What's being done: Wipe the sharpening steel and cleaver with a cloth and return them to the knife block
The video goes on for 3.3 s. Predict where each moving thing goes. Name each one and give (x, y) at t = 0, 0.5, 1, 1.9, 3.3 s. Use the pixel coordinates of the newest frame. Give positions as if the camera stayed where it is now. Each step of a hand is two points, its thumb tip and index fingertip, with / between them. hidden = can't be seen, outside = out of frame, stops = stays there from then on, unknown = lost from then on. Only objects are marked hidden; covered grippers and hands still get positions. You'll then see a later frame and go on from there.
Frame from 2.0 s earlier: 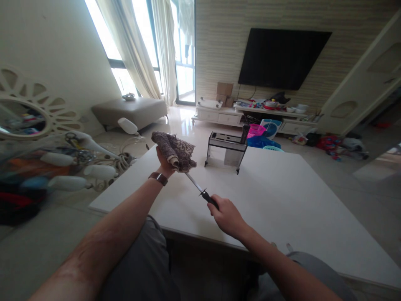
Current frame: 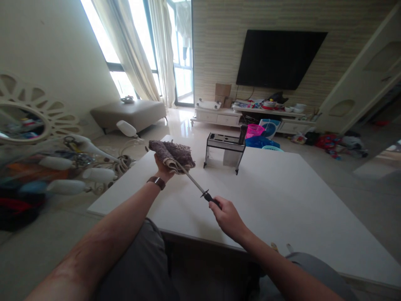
brown patterned cloth: hidden (211, 170) (204, 172) (191, 161) (181, 157)
black-handled sharpening steel: (195, 183) (209, 178) (204, 188) (197, 187) (193, 188)
right hand: (209, 202)/(213, 211) (212, 196)/(212, 203) (203, 206)/(204, 207) (201, 208)/(203, 210) (201, 214)/(202, 212)

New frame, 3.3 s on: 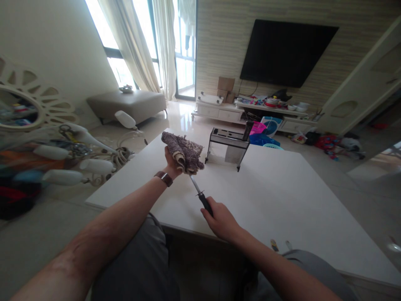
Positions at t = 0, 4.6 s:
left hand: (168, 143)/(185, 140) (160, 141)/(176, 136)
right hand: (203, 210)/(204, 208) (208, 203)/(209, 205)

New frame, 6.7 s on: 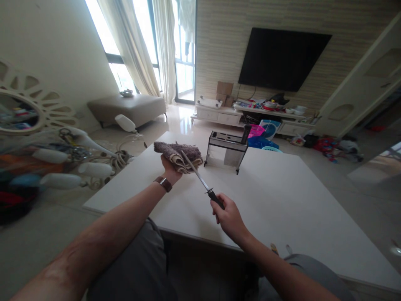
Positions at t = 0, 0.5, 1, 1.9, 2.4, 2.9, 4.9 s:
brown patterned cloth: hidden hidden (196, 163) (190, 159) (206, 173) hidden hidden
black-handled sharpening steel: (201, 179) (210, 193) (204, 188) (207, 177) (208, 190) (199, 182) (208, 178)
right hand: (211, 201)/(213, 206) (208, 204)/(207, 198) (206, 205)/(208, 206) (213, 197)/(213, 203) (207, 201)/(208, 207) (212, 203)/(214, 208) (218, 200)/(219, 207)

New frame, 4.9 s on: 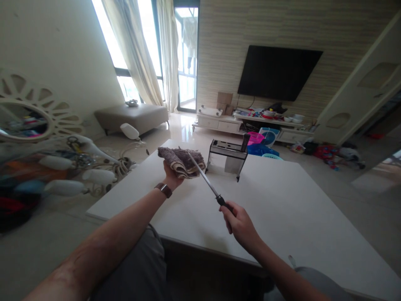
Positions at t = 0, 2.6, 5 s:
brown patterned cloth: hidden (184, 162) (235, 188)
black-handled sharpening steel: (210, 185) (199, 190) (223, 211)
right hand: (220, 207)/(221, 214) (211, 211)/(213, 218) (237, 184)/(235, 181)

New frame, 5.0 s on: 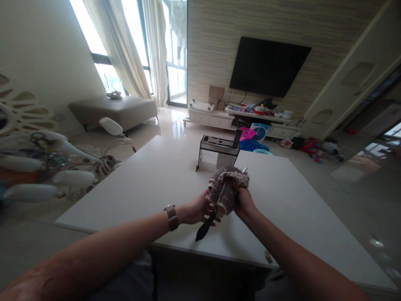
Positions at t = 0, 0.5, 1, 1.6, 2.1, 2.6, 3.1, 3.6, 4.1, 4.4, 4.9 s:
brown patterned cloth: (227, 187) (229, 179) (229, 181) (228, 184) (240, 172) (262, 169) (228, 183) (253, 169) (241, 177) (233, 182) (234, 182)
black-handled sharpening steel: (214, 212) (215, 198) (231, 189) (218, 194) (225, 191) (230, 184) (218, 192) (229, 187) (232, 185) (220, 191) (218, 192)
left hand: (214, 189)/(222, 206) (220, 210)/(216, 208) (219, 204)/(210, 208) (218, 211)/(212, 209) (222, 207)/(218, 206) (216, 203)/(210, 205) (216, 208)/(215, 207) (218, 206)/(213, 205) (214, 192)/(211, 204) (219, 197)/(214, 204) (217, 201)/(213, 208)

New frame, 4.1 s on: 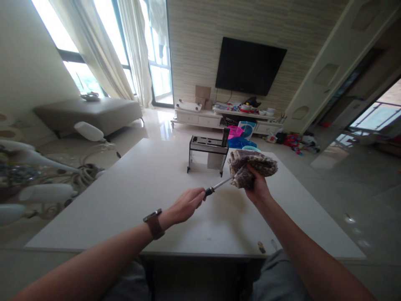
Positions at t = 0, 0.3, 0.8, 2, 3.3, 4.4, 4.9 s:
brown patterned cloth: (231, 174) (224, 180) (224, 180) (223, 182) stops
black-handled sharpening steel: (222, 183) (211, 189) (210, 191) (208, 194) stops
left hand: (206, 192)/(204, 204) (210, 196)/(207, 203) (209, 200)/(206, 207) (214, 206)/(215, 206) stops

